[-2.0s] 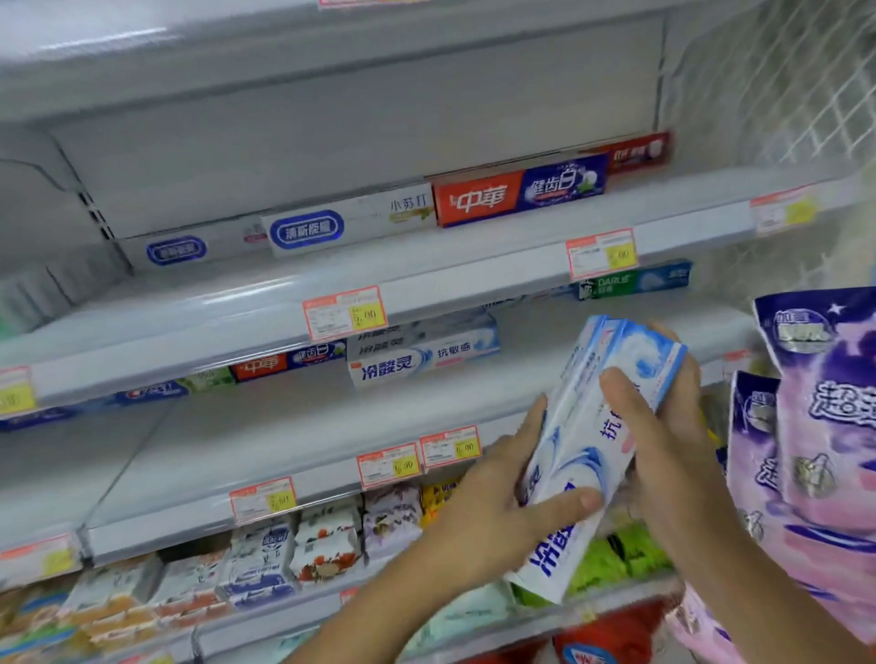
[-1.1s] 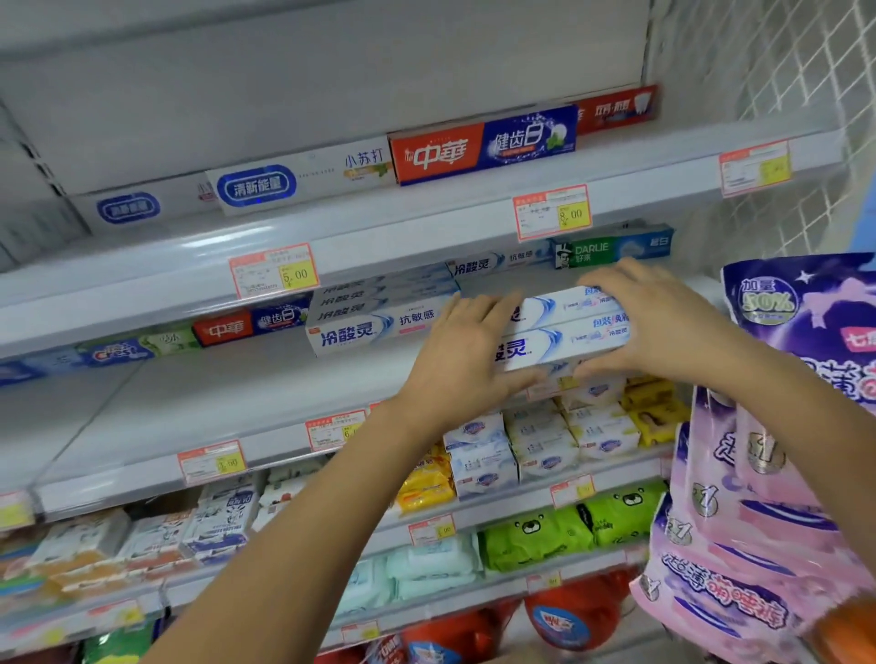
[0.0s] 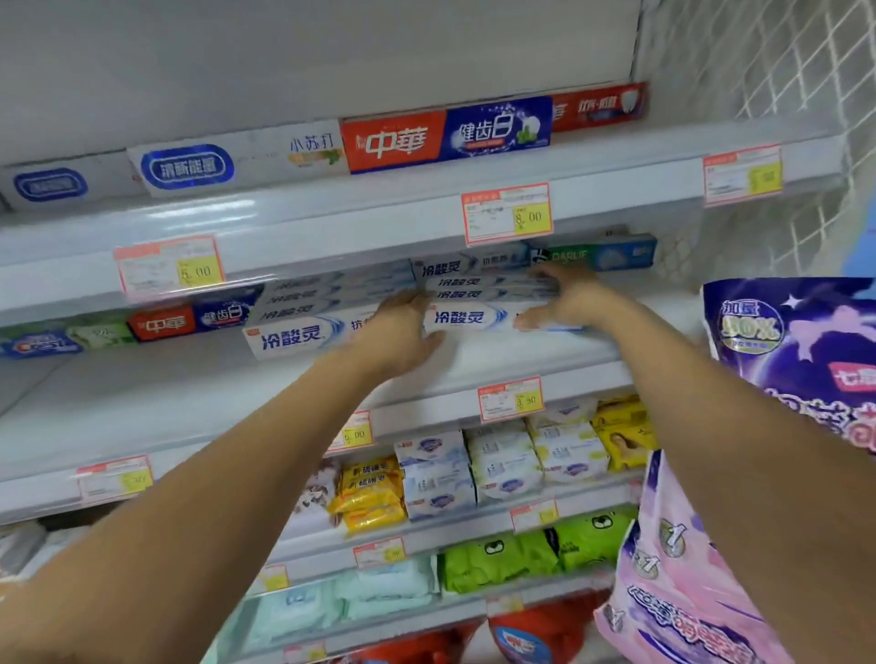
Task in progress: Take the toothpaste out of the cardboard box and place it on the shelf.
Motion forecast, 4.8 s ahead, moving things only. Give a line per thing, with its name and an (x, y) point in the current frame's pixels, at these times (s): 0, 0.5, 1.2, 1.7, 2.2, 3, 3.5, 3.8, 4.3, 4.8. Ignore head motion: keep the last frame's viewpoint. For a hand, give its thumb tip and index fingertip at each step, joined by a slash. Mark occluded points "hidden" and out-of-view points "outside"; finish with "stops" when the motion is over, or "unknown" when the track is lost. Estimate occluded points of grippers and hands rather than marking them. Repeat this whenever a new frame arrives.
bunch of white and blue Lengsuanling toothpaste boxes: (495, 304) (493, 284) (488, 278) (491, 278) (486, 275) (480, 270) (469, 276) stops
green and blue Darlie toothpaste box: (594, 255) (594, 255) (600, 253) (612, 256) (613, 258) (603, 259) stops
left hand: (443, 331)/(434, 292) (497, 302)/(494, 262) (472, 292)/(480, 256) (489, 302)/(485, 259) (529, 261)/(516, 237) (546, 265)/(522, 255) (519, 293)/(514, 245) (499, 337)/(504, 328) outside outside
right hand: (515, 322)/(534, 272) (562, 288)/(558, 253) (562, 268)/(565, 240) (581, 263)/(583, 230) (590, 262)/(594, 236) (578, 264)/(583, 233) (585, 269)/(577, 228) (532, 295)/(538, 288) (452, 638)/(463, 630) outside

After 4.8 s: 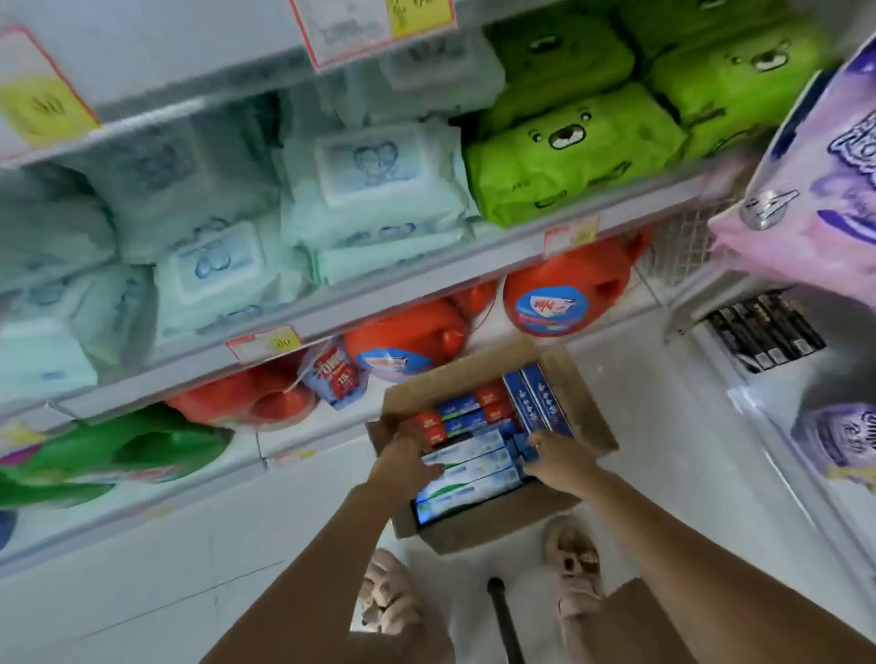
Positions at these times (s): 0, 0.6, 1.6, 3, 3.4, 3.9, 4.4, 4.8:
bunch of green and blue Darlie toothpaste boxes: (465, 463) (470, 459) (419, 445) outside hidden hidden hidden hidden
left hand: (443, 466)/(427, 452) (450, 490)/(440, 447) (405, 470)/(400, 463) outside unknown
right hand: (526, 462)/(530, 446) (500, 474)/(503, 459) (496, 478)/(484, 444) outside unknown

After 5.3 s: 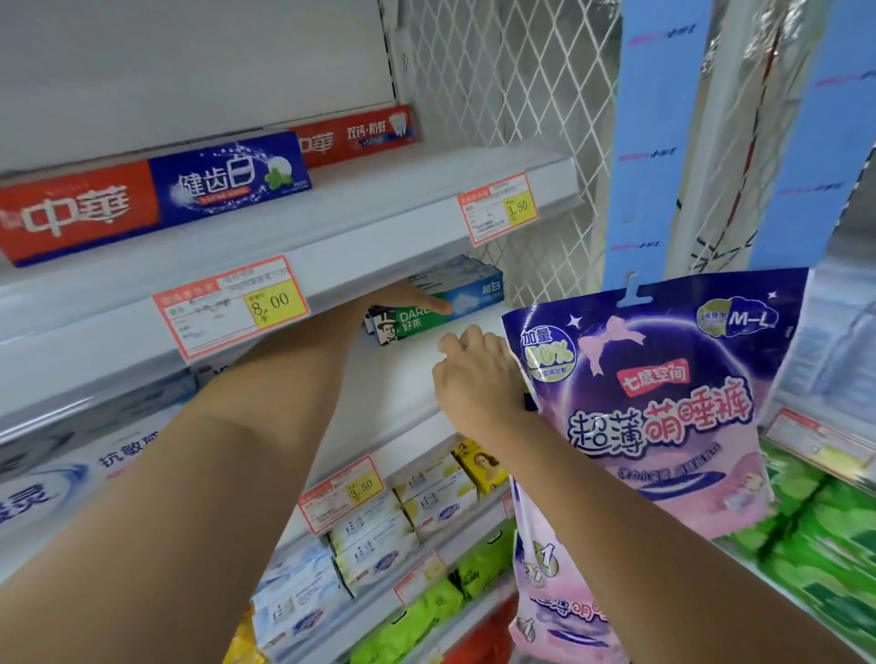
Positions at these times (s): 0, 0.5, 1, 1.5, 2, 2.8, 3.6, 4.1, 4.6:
bunch of green and blue Darlie toothpaste boxes: (446, 307) (448, 306) (454, 287) stops
right hand: (442, 347)/(441, 331) (449, 342)/(449, 332) (390, 593)/(417, 626) outside outside outside outside outside outside

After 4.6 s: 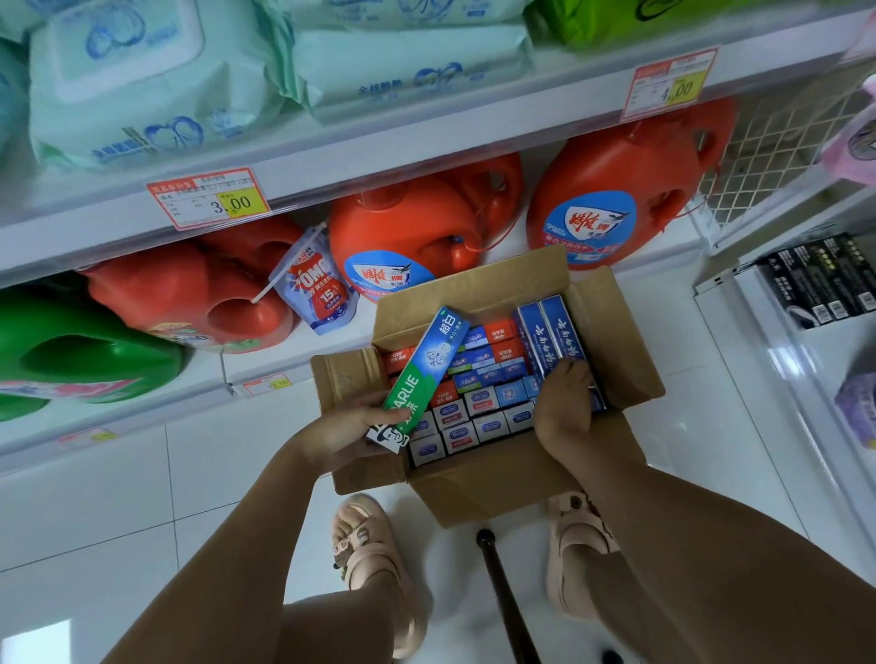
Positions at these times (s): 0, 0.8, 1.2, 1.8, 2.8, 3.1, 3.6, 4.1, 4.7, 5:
dark blue Yunnan Baiyao toothpaste box: (568, 348) (569, 361) outside hidden hidden hidden hidden hidden hidden hidden
right hand: (541, 396)/(570, 362) (619, 386)/(616, 365) unknown

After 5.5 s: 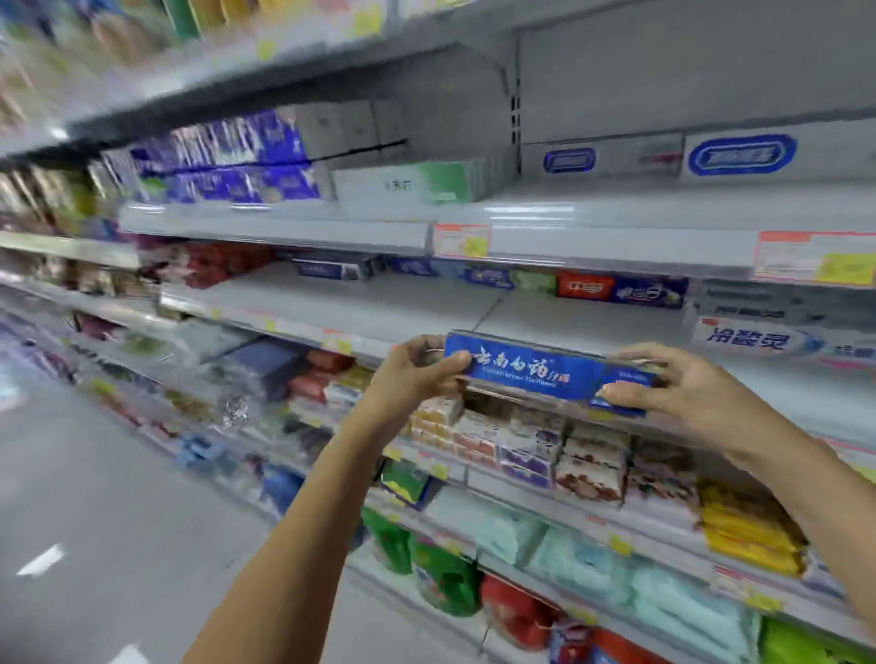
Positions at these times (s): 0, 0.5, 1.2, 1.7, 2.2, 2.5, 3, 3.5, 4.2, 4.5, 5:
dark blue Yunnan Baiyao toothpaste box: (547, 374) (327, 305) (262, 290) (244, 284) (265, 261) (274, 258) (274, 257) (206, 254) hidden hidden hidden
left hand: (468, 363)/(464, 359) (265, 307)/(275, 300) (259, 309)/(234, 300) (239, 299)/(223, 295) (224, 291)/(190, 296) (223, 291)/(190, 294) (222, 287)/(191, 295) (228, 325)/(228, 310) (536, 596)/(511, 586) outside outside
right hand: (597, 391)/(607, 367) (350, 312)/(360, 310) (275, 295)/(286, 286) (247, 284)/(264, 281) (270, 263)/(279, 255) (282, 263)/(286, 256) (292, 260)/(294, 260) (207, 281)/(213, 278) (640, 643)/outside outside outside

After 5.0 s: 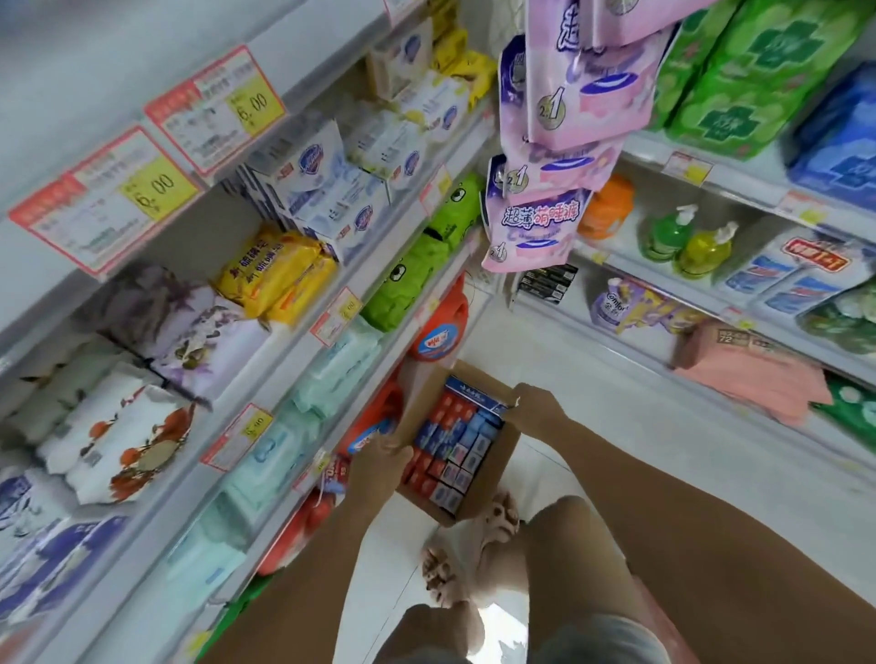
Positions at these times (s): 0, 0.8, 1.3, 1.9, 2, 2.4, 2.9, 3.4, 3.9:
dark blue Yunnan Baiyao toothpaste box: (478, 398) (478, 398) (463, 399) (439, 463) (437, 469) (440, 472) (438, 475) (438, 477) (447, 467)
white and blue Lengsuanling toothpaste box: hidden hidden hidden (471, 398) (471, 398) (471, 398) (468, 398) (469, 399) (482, 429)
left hand: (406, 450)/(401, 450) (440, 452)/(429, 453) (458, 482)/(449, 481) (453, 454)/(442, 457) (451, 459)/(439, 463) (424, 464)/(441, 468) (426, 464)/(441, 471) (448, 464)/(443, 472) (480, 457)/(462, 449)
right hand: (506, 410)/(509, 399) (484, 406)/(483, 393) (479, 408)/(479, 396) (468, 463)/(471, 463) (477, 436)/(476, 435) (477, 422)/(460, 418) (492, 419)/(476, 417) (479, 422)/(464, 415) (454, 394)/(456, 391)

